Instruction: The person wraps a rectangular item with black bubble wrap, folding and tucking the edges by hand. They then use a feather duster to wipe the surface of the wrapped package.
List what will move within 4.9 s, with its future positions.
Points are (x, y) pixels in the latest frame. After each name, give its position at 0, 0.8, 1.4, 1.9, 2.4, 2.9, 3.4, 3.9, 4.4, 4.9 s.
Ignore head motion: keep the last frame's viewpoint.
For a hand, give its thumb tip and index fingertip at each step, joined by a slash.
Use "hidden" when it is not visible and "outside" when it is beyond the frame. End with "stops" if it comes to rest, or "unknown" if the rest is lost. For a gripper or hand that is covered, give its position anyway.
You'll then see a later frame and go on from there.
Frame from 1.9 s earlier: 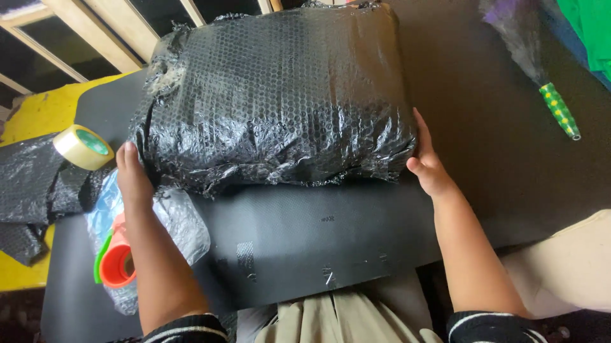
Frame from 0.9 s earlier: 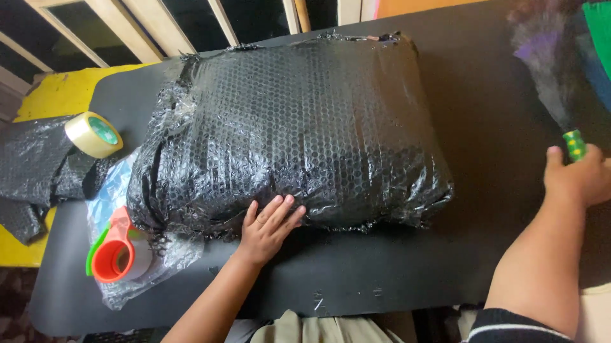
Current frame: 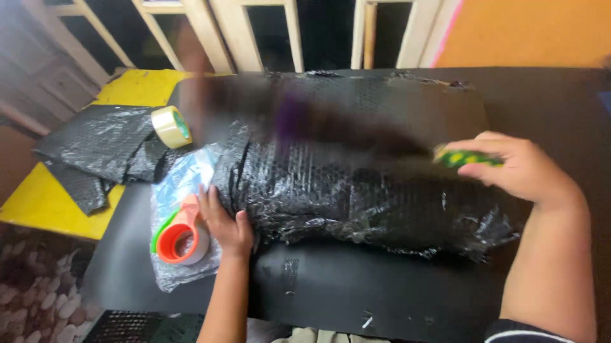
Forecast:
feather duster with green handle: (348, 131) (364, 104) (381, 95) (397, 143) (391, 180) (386, 165) (431, 100) (512, 71) (524, 97) (491, 91)
right hand: (462, 170)/(447, 147) (441, 140)/(442, 129) (443, 135)/(444, 121) (506, 154)/(496, 145) (498, 168)/(488, 159) (507, 166)/(499, 149) (520, 142)/(520, 125) (578, 136)/(583, 122) (585, 152)/(584, 149) (563, 150)/(562, 158)

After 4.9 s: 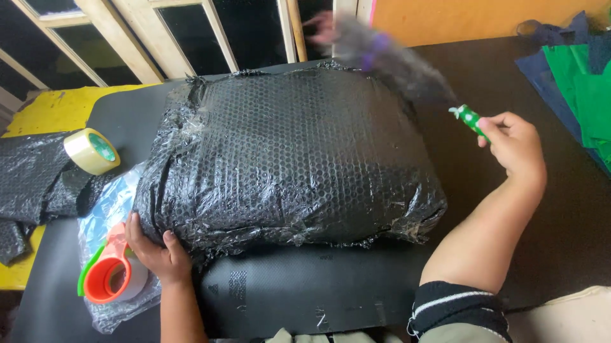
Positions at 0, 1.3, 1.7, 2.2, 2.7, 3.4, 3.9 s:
black bubble-wrapped package: (288, 159) (288, 159) (288, 159) (285, 163) (283, 136) (289, 133) (295, 161)
feather duster with green handle: (412, 74) (383, 98) (459, 115) (459, 100) (459, 100) (459, 100) (460, 122)
left hand: (164, 233)/(134, 216) (154, 243)/(133, 219) (116, 233)/(116, 210) (84, 224)/(124, 201) (31, 258)/outside (168, 188)/(153, 186) (268, 235)/(248, 197)
right hand: (482, 123)/(482, 131) (473, 132)/(472, 137) (487, 151)/(494, 152) (444, 117)/(421, 133) (573, 183)/(553, 125) (422, 146)/(428, 139) (462, 169)/(469, 164)

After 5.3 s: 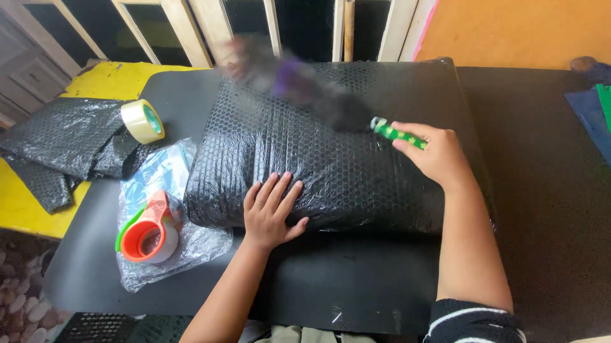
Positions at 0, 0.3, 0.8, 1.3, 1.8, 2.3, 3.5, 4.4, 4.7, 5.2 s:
feather duster with green handle: (325, 100) (284, 148) (347, 92) (417, 88) (381, 98) (371, 138) (421, 172) (489, 107) (406, 186) (472, 107)
right hand: (394, 145)/(393, 128) (390, 165)/(386, 146) (416, 145)/(414, 124) (464, 136)/(464, 119) (455, 147)/(452, 127) (461, 161)/(452, 145) (527, 173)/(529, 167) (560, 160)/(565, 173) (541, 182)/(547, 187) (572, 165)/(567, 182)

